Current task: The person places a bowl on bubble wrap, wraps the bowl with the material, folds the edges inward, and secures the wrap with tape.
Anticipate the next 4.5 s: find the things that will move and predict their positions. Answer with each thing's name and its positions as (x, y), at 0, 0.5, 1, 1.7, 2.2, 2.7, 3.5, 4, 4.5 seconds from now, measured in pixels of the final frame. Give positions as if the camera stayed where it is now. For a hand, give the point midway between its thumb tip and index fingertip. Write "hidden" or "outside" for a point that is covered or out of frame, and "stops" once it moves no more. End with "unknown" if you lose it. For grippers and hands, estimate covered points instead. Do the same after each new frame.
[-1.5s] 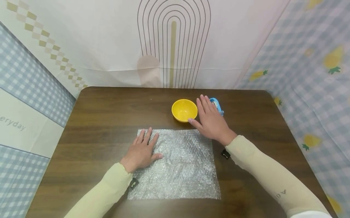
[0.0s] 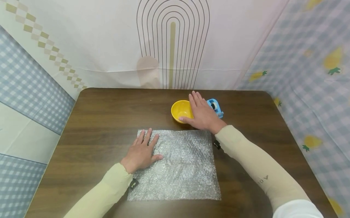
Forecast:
yellow bowl: (184, 111) (184, 111) (184, 111) (184, 111) (184, 111) (184, 111) (185, 109) (186, 106) (187, 104)

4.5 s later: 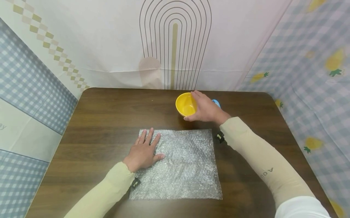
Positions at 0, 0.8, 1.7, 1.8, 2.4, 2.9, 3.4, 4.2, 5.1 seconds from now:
yellow bowl: (188, 105) (188, 106) (184, 112) (183, 113) (181, 119) (181, 124) (180, 128) (179, 135) (180, 140)
right hand: (187, 108) (188, 107) (185, 113) (184, 114) (182, 120) (182, 124) (182, 129) (182, 136) (181, 141)

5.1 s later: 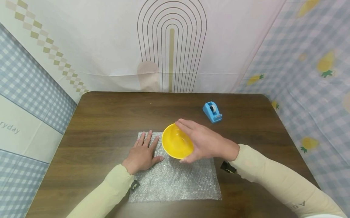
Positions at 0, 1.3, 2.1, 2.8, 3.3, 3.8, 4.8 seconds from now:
yellow bowl: (178, 141) (178, 146) (178, 150) (178, 153) (178, 156) (178, 157) (178, 160)
right hand: (179, 142) (179, 147) (179, 150) (179, 153) (179, 156) (179, 157) (178, 161)

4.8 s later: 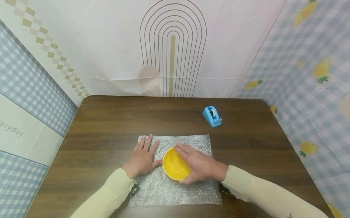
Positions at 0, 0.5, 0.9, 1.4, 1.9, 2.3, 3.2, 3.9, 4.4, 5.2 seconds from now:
right hand: (178, 164) (178, 165) (181, 165) (188, 167) unknown

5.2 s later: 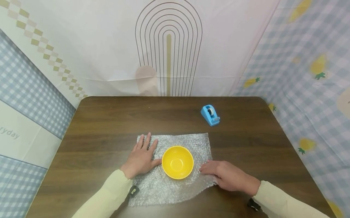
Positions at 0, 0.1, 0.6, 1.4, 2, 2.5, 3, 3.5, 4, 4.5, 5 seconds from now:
left hand: (161, 150) (161, 150) (159, 146) (173, 146) (199, 161) (205, 172) (201, 170) (194, 165) (189, 159) (185, 156) (184, 153)
right hand: (204, 175) (204, 174) (202, 174) (202, 171) (202, 170) (200, 171) (197, 170) (200, 169) (200, 165) (200, 163) (200, 161)

